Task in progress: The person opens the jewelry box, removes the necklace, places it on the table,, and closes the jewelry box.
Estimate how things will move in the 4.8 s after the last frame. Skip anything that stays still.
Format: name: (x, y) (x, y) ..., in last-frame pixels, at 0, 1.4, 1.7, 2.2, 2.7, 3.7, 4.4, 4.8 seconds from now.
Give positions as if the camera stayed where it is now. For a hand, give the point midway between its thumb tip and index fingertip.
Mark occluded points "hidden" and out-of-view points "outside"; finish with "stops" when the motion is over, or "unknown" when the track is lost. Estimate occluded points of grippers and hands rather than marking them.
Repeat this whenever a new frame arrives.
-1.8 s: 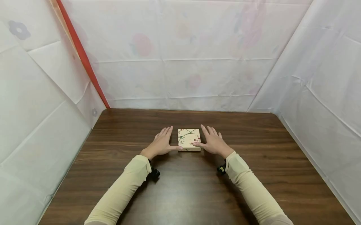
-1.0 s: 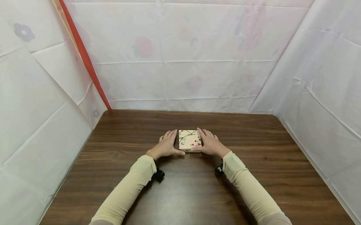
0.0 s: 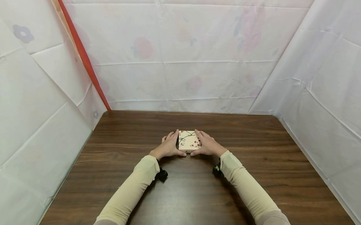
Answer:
floral jewelry box lid: (190, 140) (189, 141) (189, 141) (190, 141) (191, 140) (190, 138) (190, 136) (192, 132)

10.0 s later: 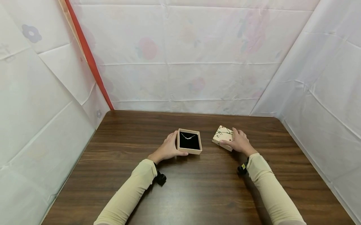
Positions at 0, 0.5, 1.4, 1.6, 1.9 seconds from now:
right hand: (223, 134) (218, 129) (204, 128) (201, 128) (197, 130)

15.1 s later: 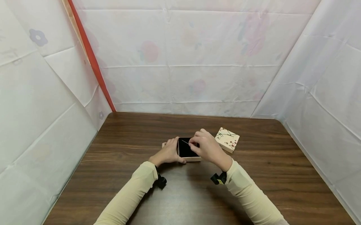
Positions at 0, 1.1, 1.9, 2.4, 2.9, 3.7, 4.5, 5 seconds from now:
left hand: (179, 149) (177, 142) (177, 141) (176, 141) (176, 140) (174, 140) (174, 139) (175, 137)

